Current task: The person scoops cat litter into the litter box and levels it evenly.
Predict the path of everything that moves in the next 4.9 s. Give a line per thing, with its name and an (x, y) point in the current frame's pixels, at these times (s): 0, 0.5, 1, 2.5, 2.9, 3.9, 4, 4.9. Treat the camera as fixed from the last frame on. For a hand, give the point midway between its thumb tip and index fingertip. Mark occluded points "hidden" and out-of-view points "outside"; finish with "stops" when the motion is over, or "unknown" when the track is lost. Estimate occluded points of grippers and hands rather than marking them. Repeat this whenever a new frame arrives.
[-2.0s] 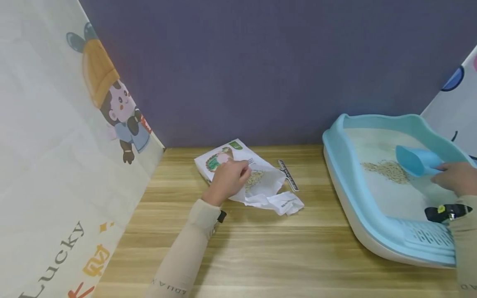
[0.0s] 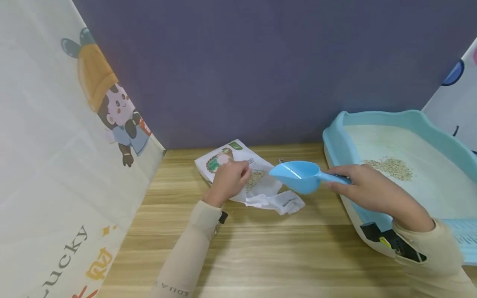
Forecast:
blue plastic scoop: (301, 177) (280, 193) (275, 194) (266, 189) (264, 188) (262, 186) stops
right hand: (328, 179) (303, 197) (293, 196) (281, 192) (279, 191) (275, 189) stops

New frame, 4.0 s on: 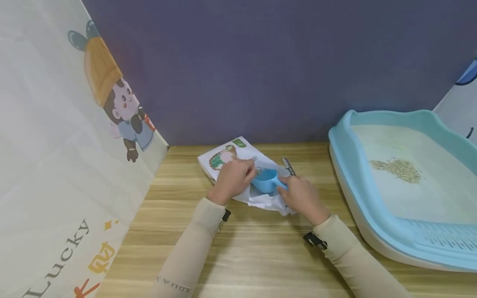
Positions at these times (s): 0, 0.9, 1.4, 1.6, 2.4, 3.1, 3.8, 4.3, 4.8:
blue plastic scoop: (268, 181) (265, 179) (265, 180) (264, 181) (270, 183) (272, 184) (280, 180) (288, 177) (304, 167)
right hand: (281, 184) (279, 185) (279, 187) (281, 189) (292, 193) (297, 195) (306, 191) (317, 188) (333, 180)

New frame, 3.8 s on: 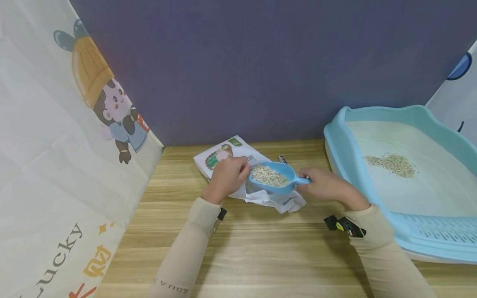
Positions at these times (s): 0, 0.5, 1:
blue plastic scoop: (276, 178) (284, 175) (299, 165)
right hand: (302, 189) (313, 186) (328, 177)

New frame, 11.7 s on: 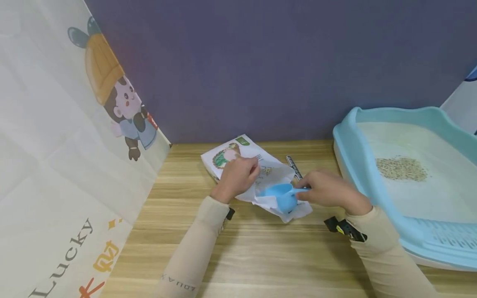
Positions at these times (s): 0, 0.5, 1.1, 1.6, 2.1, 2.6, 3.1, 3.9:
blue plastic scoop: (282, 197) (275, 194) (268, 187) (267, 185) (266, 185) stops
right hand: (298, 197) (291, 200) (285, 199) (280, 195) (278, 194) (277, 192) (276, 186) (276, 190)

